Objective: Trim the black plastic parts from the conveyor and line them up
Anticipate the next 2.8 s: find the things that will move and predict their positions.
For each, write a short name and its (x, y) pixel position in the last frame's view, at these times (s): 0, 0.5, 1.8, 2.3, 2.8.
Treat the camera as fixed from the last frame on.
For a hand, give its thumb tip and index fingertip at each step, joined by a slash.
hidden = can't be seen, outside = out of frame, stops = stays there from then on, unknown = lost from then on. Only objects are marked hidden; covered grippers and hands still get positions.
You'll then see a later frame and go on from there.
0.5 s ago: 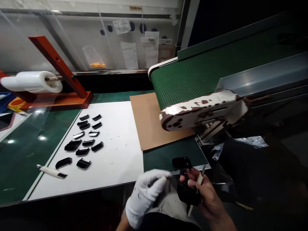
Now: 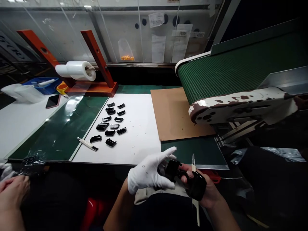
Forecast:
glossy black plastic parts joined on a sprue: (185, 177) (186, 180) (202, 192) (200, 200) (196, 185)
white-handled trimming knife: (195, 189) (207, 191) (221, 198) (199, 217) (190, 217)
left hand: (176, 191)/(176, 148) (181, 188)/(182, 164) (196, 205)/(194, 183) (206, 220)/(195, 182) (204, 206)/(188, 171)
right hand: (189, 170)/(179, 167) (196, 173)/(189, 172) (206, 192)/(201, 179) (198, 184)/(194, 195) (193, 183)/(187, 183)

